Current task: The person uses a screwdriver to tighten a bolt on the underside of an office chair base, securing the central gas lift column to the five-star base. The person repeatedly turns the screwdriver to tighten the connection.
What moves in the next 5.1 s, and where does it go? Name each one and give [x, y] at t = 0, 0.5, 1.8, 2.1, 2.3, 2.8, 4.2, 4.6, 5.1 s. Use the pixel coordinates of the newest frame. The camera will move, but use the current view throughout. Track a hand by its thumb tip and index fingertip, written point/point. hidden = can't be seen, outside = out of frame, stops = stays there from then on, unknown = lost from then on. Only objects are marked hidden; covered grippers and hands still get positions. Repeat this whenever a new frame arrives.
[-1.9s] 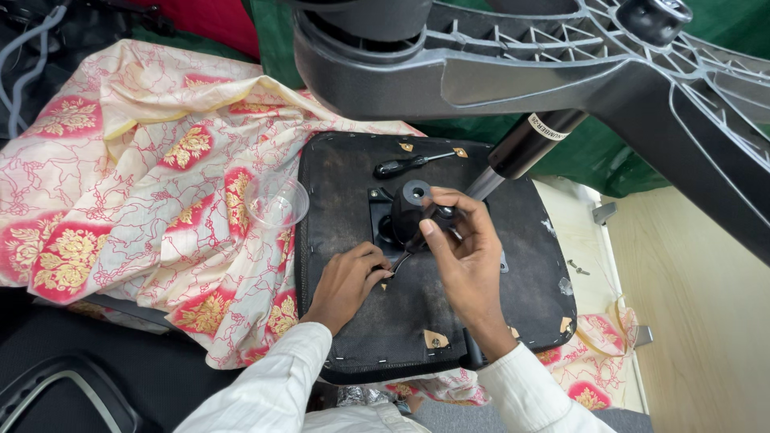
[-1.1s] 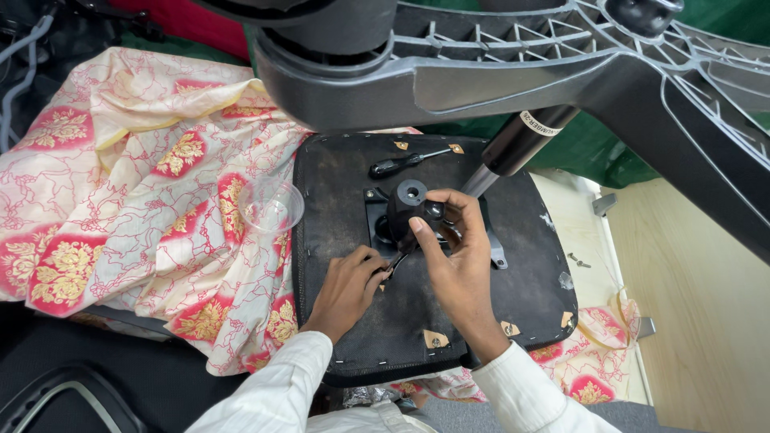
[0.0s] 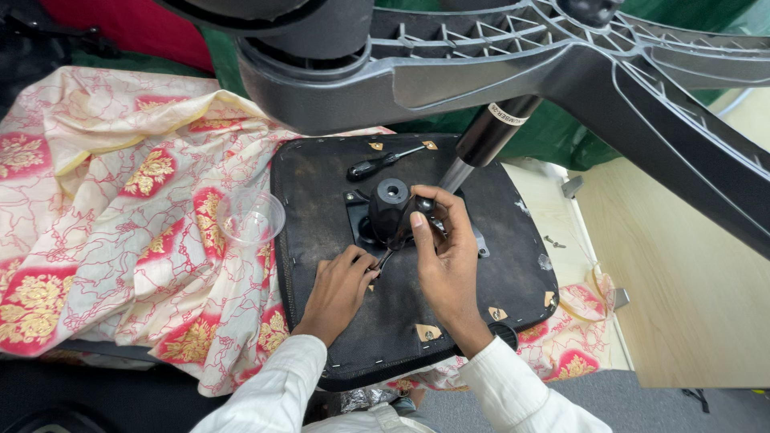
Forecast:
left hand: [377, 273]/[375, 264] [373, 272]/[370, 267] [371, 271]/[369, 264] [374, 274]/[369, 266] [375, 276]/[368, 266] [374, 275]/[367, 267] [370, 288]/[361, 252] [369, 277]/[366, 268] [368, 275]/[365, 268]
right hand: [413, 217]/[415, 193] [403, 220]/[413, 197] [396, 220]/[410, 195] [393, 221]/[399, 189] [385, 228]/[391, 191] [394, 224]/[397, 190] [404, 215]/[415, 188] [409, 206]/[413, 184] [416, 207]/[414, 185]

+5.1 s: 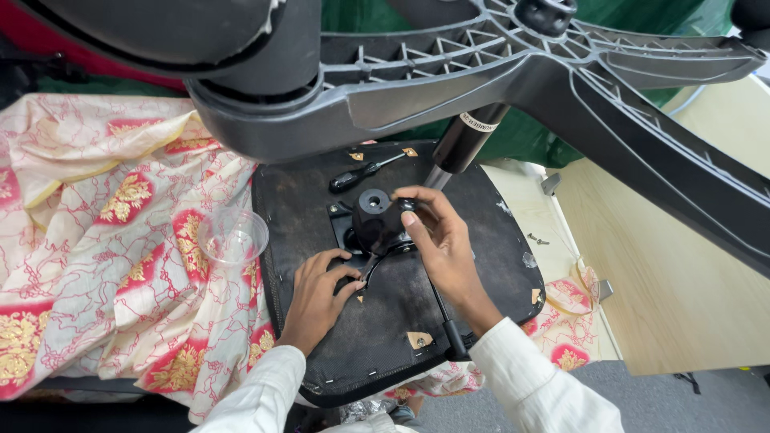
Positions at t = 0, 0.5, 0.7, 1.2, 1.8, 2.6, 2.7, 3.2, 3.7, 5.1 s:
black-handled screwdriver: [391, 230] [384, 239] [375, 237] [388, 234] [389, 234] [383, 234] [385, 236] [385, 241] [388, 242] [382, 231]
left hand: [361, 285]/[357, 279] [359, 286]/[355, 277] [360, 287]/[354, 278] [351, 288]/[338, 257] [352, 292]/[337, 257] [352, 292]/[337, 258] [351, 293]/[337, 260] [354, 293]/[337, 259] [357, 295]/[336, 257] [364, 288]/[362, 277]
right hand: [401, 216]/[398, 194] [380, 226]/[389, 204] [378, 224]/[375, 202] [396, 223]/[399, 200] [394, 225]/[398, 201] [383, 217]/[388, 201] [384, 219]/[389, 202] [393, 222]/[389, 201] [390, 223]/[397, 204] [394, 220]/[389, 195]

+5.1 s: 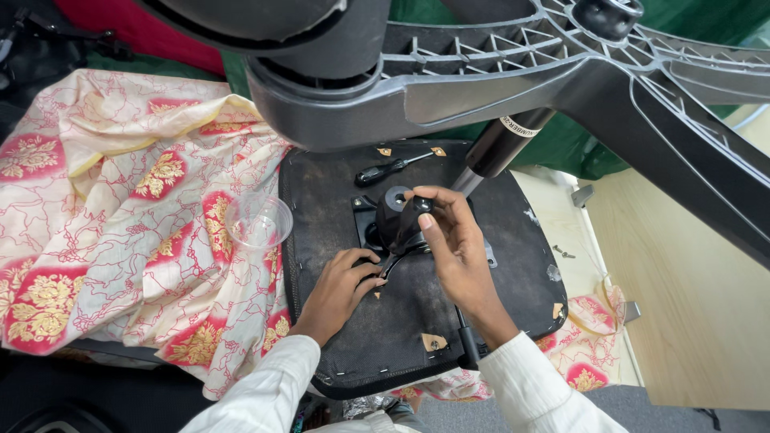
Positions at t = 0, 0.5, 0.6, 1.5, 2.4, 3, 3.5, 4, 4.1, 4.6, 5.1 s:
black-handled screwdriver: [408, 227] [395, 233] [396, 232] [407, 238] [404, 248] [402, 244] [413, 249] [401, 246] [399, 248] [398, 247] [407, 247]
left hand: [381, 283]/[379, 272] [380, 281]/[375, 272] [380, 283]/[375, 271] [377, 285]/[375, 274] [375, 283]/[372, 271] [362, 304]/[344, 258] stops
right hand: [421, 218]/[418, 192] [395, 230]/[399, 201] [399, 227]/[398, 196] [412, 225]/[417, 203] [403, 231]/[413, 214] [411, 238]/[409, 210] [409, 228]/[429, 213] [403, 240]/[414, 210] [403, 242]/[403, 215] [409, 232]/[404, 208] [415, 227]/[421, 208]

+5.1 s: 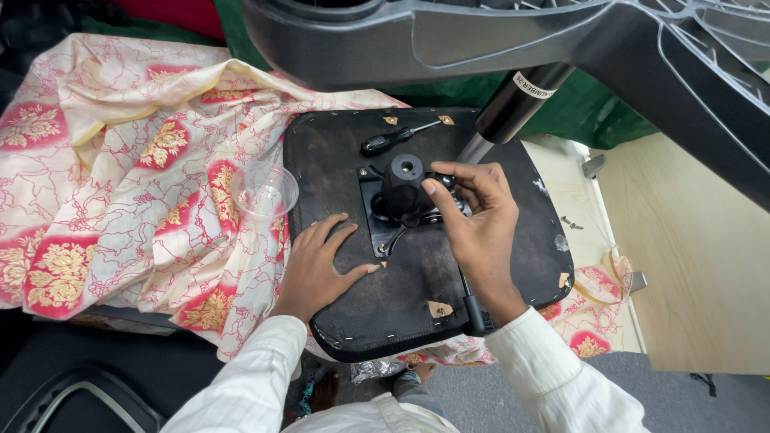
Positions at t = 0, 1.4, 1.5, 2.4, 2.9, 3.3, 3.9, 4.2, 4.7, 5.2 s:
right hand: [428, 186]/[435, 166] [436, 194]/[442, 172] [440, 196]/[443, 172] [436, 188]/[439, 163] [437, 188]/[450, 165] [428, 181]/[454, 172] [422, 181]/[450, 171] [420, 178]/[448, 170] [422, 165]/[449, 156] [421, 160]/[450, 153]

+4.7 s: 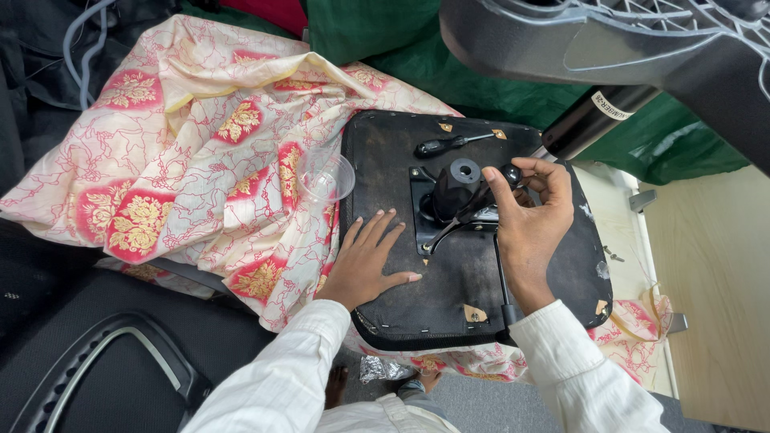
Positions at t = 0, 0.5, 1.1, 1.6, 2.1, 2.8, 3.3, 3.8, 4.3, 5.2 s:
black-handled screwdriver: [479, 200] [478, 198] [466, 218] [475, 208] [474, 200] [467, 205] [459, 199] [468, 193] [463, 191] [462, 195]
left hand: [417, 282]/[400, 226] [418, 280]/[401, 225] [420, 278]/[405, 225] [420, 277]/[405, 224] [422, 277]/[405, 226] [422, 261]/[418, 234] [428, 249]/[429, 239] [430, 252]/[430, 243] [415, 256]/[404, 221] [417, 258]/[406, 222]
right hand: [488, 171]/[515, 167] [487, 167]/[516, 164] [461, 199]/[492, 189] [473, 190]/[493, 179] [481, 192]/[484, 159] [445, 200]/[462, 180] [435, 193]/[450, 174] [458, 178]/[473, 162] [465, 180]/[471, 147] [455, 181]/[464, 159]

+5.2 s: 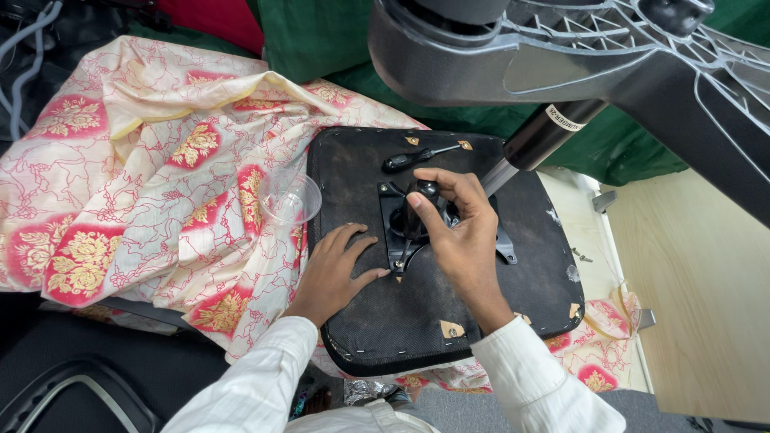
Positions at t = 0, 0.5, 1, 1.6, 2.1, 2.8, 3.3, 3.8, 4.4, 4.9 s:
black-handled screwdriver: [417, 213] [420, 210] [456, 213] [471, 230] [538, 239] [507, 219] hidden hidden hidden hidden
glossy black-handled screwdriver: [415, 158] [415, 158] [415, 158] [415, 158] [415, 158] [415, 158] [415, 144] [415, 130] [469, 252] [441, 260]
left hand: [384, 275]/[372, 239] [385, 273]/[372, 238] [399, 267]/[401, 254] [403, 264]/[402, 257] [401, 261]/[399, 253] [366, 234]/[356, 218] [365, 234]/[353, 218] [377, 252]/[363, 227] [389, 291]/[385, 264] [386, 309]/[379, 277]
right hand: [410, 199]/[418, 176] [415, 211]/[423, 175] [454, 212]/[484, 176] [477, 222]/[514, 204] [558, 247]/[560, 257] [407, 147]/[416, 134] [369, 175]/[388, 164] [453, 124]/[447, 115] [485, 236]/[509, 198] [466, 245]/[490, 209]

